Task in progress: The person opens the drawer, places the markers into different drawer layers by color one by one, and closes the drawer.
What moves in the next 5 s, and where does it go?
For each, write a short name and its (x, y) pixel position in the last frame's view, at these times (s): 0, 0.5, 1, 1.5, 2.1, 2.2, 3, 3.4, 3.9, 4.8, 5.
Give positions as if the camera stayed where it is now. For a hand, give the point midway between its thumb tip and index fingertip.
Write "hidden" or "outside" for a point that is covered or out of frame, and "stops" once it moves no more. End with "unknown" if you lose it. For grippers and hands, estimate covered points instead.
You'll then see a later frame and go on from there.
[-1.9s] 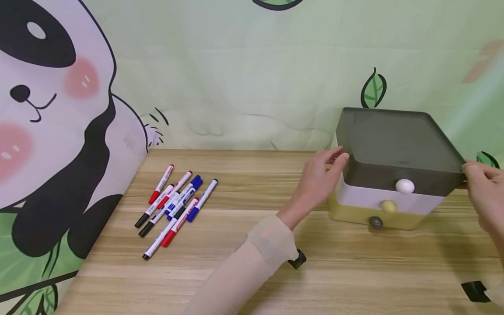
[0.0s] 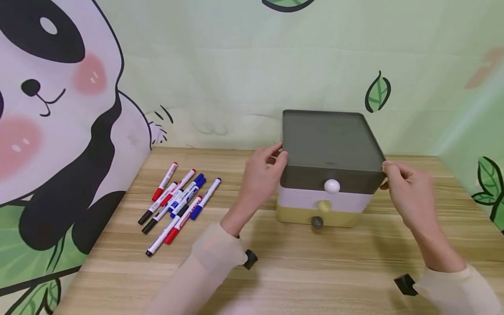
three-tier drawer unit: (328, 164) (313, 164) (300, 163) (289, 161) (290, 162) (292, 157) stops
dark gray drawer with white knob: (331, 180) (316, 178) (303, 177) (294, 176) (295, 175) (295, 175) (296, 174) (296, 174) (297, 176) (298, 193) (299, 198)
left hand: (280, 149) (266, 148) (253, 147) (245, 146) (245, 150) (246, 152) (286, 180) (293, 182) (291, 182) (292, 211) (294, 220)
right hand: (370, 165) (353, 164) (340, 161) (331, 161) (331, 156) (331, 155) (329, 150) stops

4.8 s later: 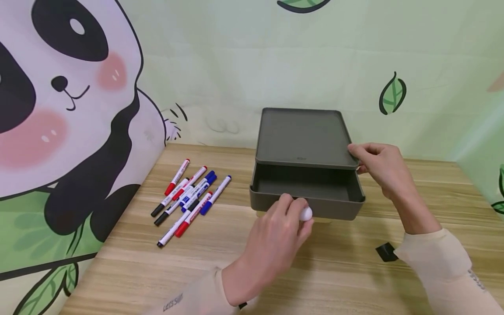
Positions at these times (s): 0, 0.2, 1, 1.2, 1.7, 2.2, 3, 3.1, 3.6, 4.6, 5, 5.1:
dark gray drawer with white knob: (307, 192) (308, 197) (311, 211) (311, 213) stops
left hand: (300, 209) (302, 219) (307, 246) (307, 249) (306, 259) (286, 234) (222, 185) (217, 182) (210, 182) (216, 190) stops

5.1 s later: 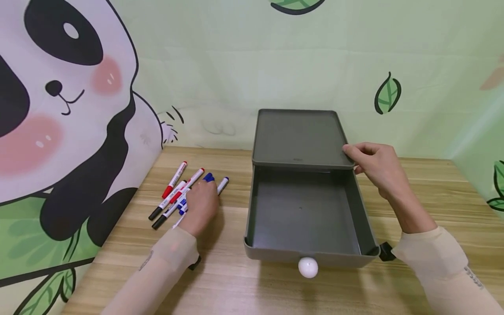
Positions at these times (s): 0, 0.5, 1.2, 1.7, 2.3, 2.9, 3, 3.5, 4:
blue marker with blue end plug: (217, 192) (219, 193) (213, 186) (206, 178) (195, 160) (190, 157) (191, 156) (217, 157) (256, 174)
left hand: (212, 191) (214, 193) (212, 189) (206, 181) (198, 166) (192, 161) (193, 160) (216, 162) (254, 178)

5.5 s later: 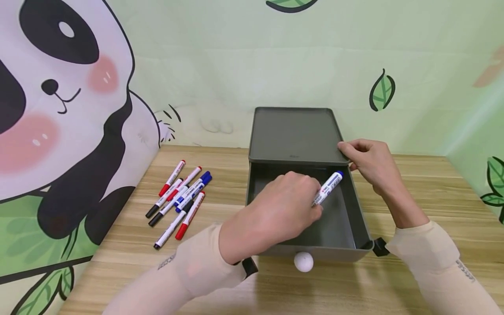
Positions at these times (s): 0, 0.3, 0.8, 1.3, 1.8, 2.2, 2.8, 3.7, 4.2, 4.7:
blue marker with blue end plug: (317, 199) (320, 223) stops
left hand: (306, 204) (306, 192) (290, 181) (259, 171) (231, 172) (213, 175) (195, 179) (193, 185) (197, 186) (198, 189)

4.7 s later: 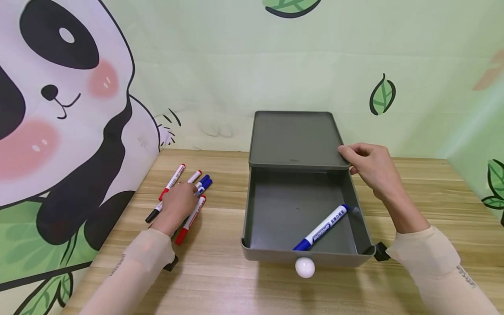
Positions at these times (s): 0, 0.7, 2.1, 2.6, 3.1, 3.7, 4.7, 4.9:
blue-capped white marker: (195, 197) (196, 197) (181, 178) (177, 167) (181, 162) (199, 162) (254, 174) (263, 178)
left hand: (198, 192) (197, 194) (186, 178) (184, 171) (187, 163) (203, 164) (251, 181) (258, 185)

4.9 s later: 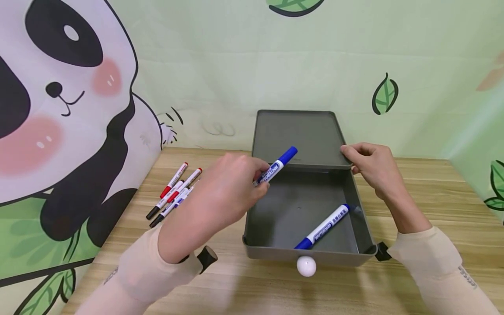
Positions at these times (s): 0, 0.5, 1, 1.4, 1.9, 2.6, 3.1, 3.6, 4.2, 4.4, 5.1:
blue-capped white marker: (265, 177) (288, 188) (301, 196) (308, 202) (309, 226) stops
left hand: (260, 184) (281, 194) (289, 203) (297, 207) (298, 197) (276, 183) (245, 171) (220, 167) (202, 169) (200, 171) (198, 177)

